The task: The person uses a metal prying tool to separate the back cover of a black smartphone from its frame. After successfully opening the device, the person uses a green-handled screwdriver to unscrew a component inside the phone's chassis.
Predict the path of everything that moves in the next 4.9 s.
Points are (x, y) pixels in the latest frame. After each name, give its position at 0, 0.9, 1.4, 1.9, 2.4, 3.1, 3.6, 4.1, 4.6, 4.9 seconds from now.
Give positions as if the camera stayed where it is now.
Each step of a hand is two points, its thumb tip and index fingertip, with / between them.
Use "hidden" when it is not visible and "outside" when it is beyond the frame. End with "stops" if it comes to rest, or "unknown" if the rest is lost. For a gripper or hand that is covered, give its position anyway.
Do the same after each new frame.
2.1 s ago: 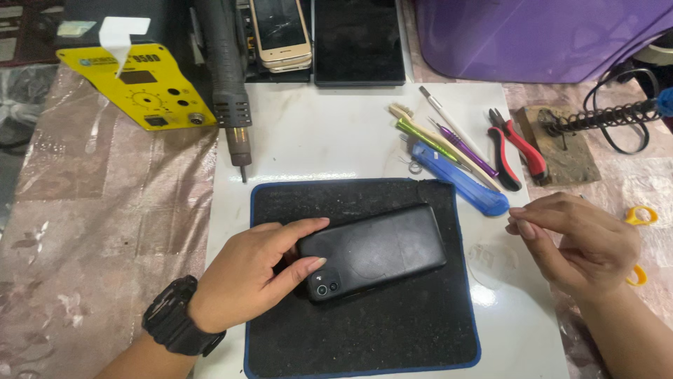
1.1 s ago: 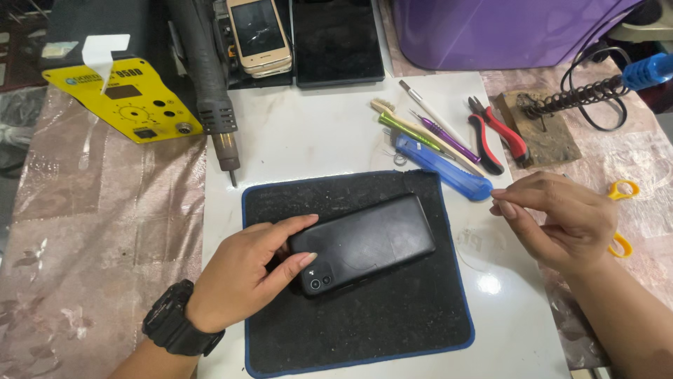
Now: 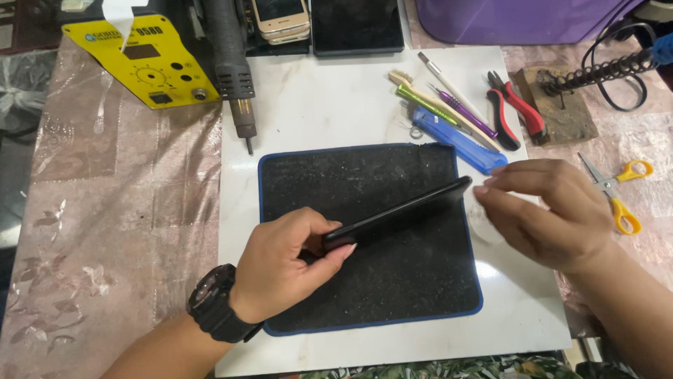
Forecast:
black smartphone: (394, 218) (406, 234) (405, 234) (404, 222) (415, 230) (415, 226) (409, 234) (396, 213) (375, 209) (371, 202)
left hand: (347, 252)/(330, 236) (354, 278)/(349, 257) (355, 280)/(348, 259) (354, 273)/(344, 252) (359, 275)/(356, 258) (359, 270)/(373, 234) (363, 265)/(387, 232) (356, 243)/(363, 196) (352, 237)/(347, 179) (349, 234)/(343, 169)
right hand: (486, 192)/(486, 192) (353, 272)/(366, 258) (352, 272)/(364, 253) (343, 275)/(360, 244) (345, 275)/(366, 242) (354, 268)/(387, 225) (392, 260)/(430, 213) (416, 219)/(441, 174) (370, 181)/(407, 169) (362, 172)/(405, 157)

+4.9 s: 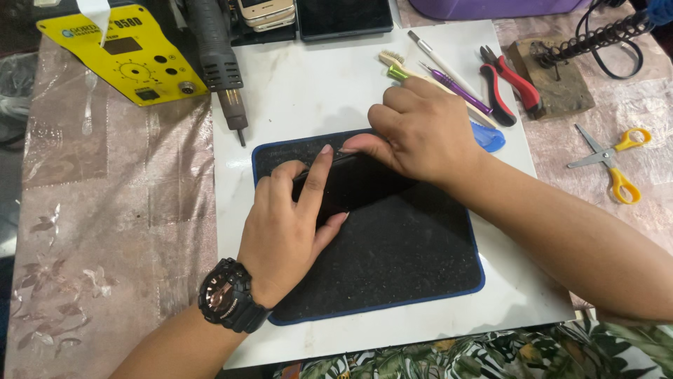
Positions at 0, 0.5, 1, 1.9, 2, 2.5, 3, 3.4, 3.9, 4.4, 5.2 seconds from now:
black smartphone: (361, 182) (362, 180) (361, 182) (363, 180) (363, 180) (361, 185) (369, 188) (371, 188) (367, 184) (360, 186) (360, 257)
left hand: (341, 216)/(328, 149) (342, 215)/(325, 144) (342, 216)/(331, 147) (345, 219)/(323, 149) (347, 220)/(326, 150) (344, 221)/(328, 153) (356, 228)/(333, 164) (357, 227)/(336, 165) (354, 228)/(344, 165) (353, 232)/(347, 174) (369, 247)/(379, 200)
right hand: (349, 152)/(393, 133) (356, 131)/(401, 128) (368, 175)/(404, 137) (393, 108)/(410, 126) (391, 110)/(408, 126) (368, 152)/(408, 141) (392, 110)/(416, 134) (398, 109)/(416, 128) (416, 375)/(399, 357) (406, 371)/(373, 355) (404, 228)/(392, 206)

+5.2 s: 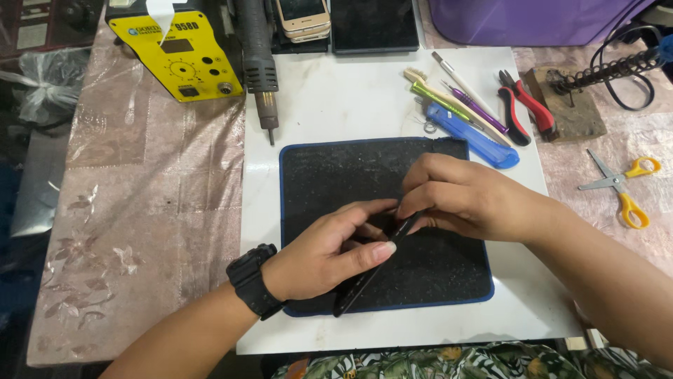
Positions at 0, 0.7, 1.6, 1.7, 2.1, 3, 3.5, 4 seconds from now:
black smartphone: (376, 259) (389, 272) (383, 272) (381, 270) (377, 260) (389, 247) (401, 248) (401, 250)
left hand: (386, 248)/(396, 209) (399, 237)/(426, 208) (382, 238)/(424, 223) (387, 231)/(424, 227) (390, 226)/(415, 205) (389, 238)/(419, 206) (396, 249)/(417, 202) (395, 258)/(421, 199)
right hand: (418, 235)/(409, 213) (400, 285)/(410, 223) (385, 248)/(396, 218) (385, 245)/(395, 215) (392, 253)/(398, 200) (399, 207)/(411, 181) (423, 190)/(422, 182) (418, 178)/(426, 182)

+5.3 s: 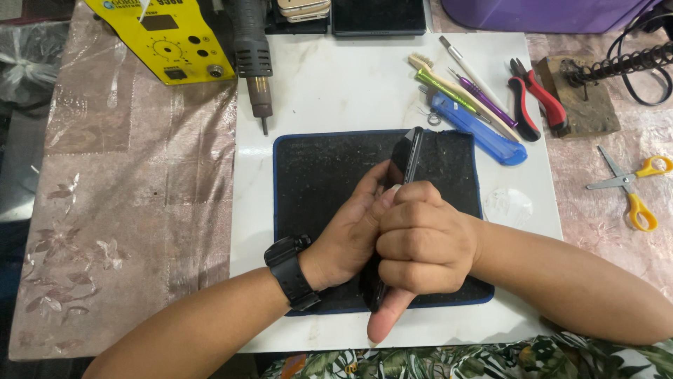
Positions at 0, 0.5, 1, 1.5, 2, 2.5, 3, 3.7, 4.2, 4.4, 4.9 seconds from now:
black smartphone: (393, 216) (392, 214) (395, 210) (427, 246) (431, 228) (459, 245) (468, 249) (464, 248) (456, 240) (443, 226) (364, 168)
left hand: (390, 191)/(401, 161) (389, 187)/(400, 166) (390, 189)/(400, 168) (417, 251)/(389, 144) (432, 307)/(420, 164) (453, 311)/(435, 176) (458, 315)/(441, 175) (454, 317)/(443, 179) (460, 308)/(442, 177) (451, 295)/(435, 167) (322, 233)/(371, 101)
right hand: (376, 333)/(385, 263) (355, 317)/(377, 277) (346, 320)/(367, 291) (475, 248)/(460, 237) (524, 141)/(467, 175) (538, 145)/(502, 202) (623, 199)/(519, 214) (631, 253)/(507, 212) (593, 227)/(494, 151) (591, 145)/(507, 57) (415, 192)/(404, 149)

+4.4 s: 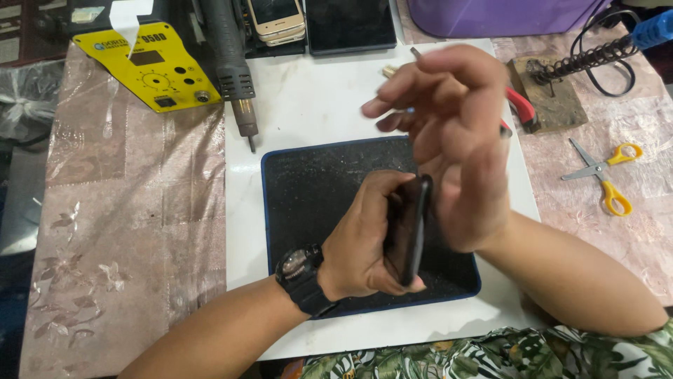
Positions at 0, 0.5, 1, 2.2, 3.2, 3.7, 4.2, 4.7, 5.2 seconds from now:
black smartphone: (408, 231) (331, 182) (379, 242) (379, 212) (381, 216) (379, 218) (377, 218) (375, 213) (356, 176)
thin white plastic pry card: (477, 212) (477, 212) (477, 212) (477, 212) (428, 212) (422, 219) (412, 233) (433, 203) (455, 171)
left hand: (418, 293)/(398, 177) (283, 242)/(332, 122) (374, 219)/(404, 192) (387, 225)/(380, 174) (399, 247)/(375, 179) (398, 247)/(375, 180) (396, 249)/(381, 187) (392, 249)/(380, 180) (390, 220)/(333, 151)
right hand: (483, 150)/(428, 81) (384, 201)/(372, 162) (431, 206)/(423, 191) (492, 218)/(501, 166) (435, 211)/(426, 208) (438, 217)/(423, 210) (445, 229)/(413, 216) (511, 181)/(467, 160) (447, 187)/(448, 172)

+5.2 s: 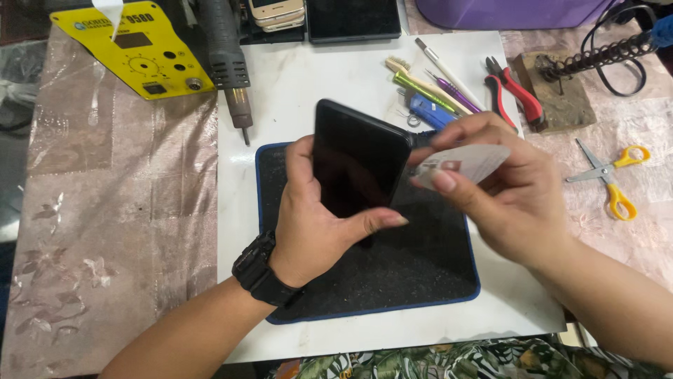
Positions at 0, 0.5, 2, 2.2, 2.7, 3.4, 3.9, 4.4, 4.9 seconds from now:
black smartphone: (356, 168) (361, 220) (377, 255) (383, 262) (393, 248) (406, 234) (379, 195) (357, 217) (374, 262)
thin white plastic pry card: (463, 165) (476, 219) (448, 246) (462, 253) (470, 229) (465, 227) (637, 143) (442, 205) (443, 213)
left hand: (392, 216)/(333, 141) (380, 221)/(372, 195) (395, 256)/(405, 234) (401, 258)/(414, 227) (404, 233)/(421, 192) (407, 240)/(426, 183) (387, 216)/(397, 164) (360, 167)/(364, 136) (394, 214)/(413, 179)
right hand: (454, 182)/(456, 166) (443, 212)/(451, 192) (422, 232)/(431, 212) (426, 229)/(438, 212) (442, 200)/(446, 183) (456, 190)/(448, 180) (518, 159)/(528, 135) (428, 211)/(417, 184) (409, 250)/(440, 204)

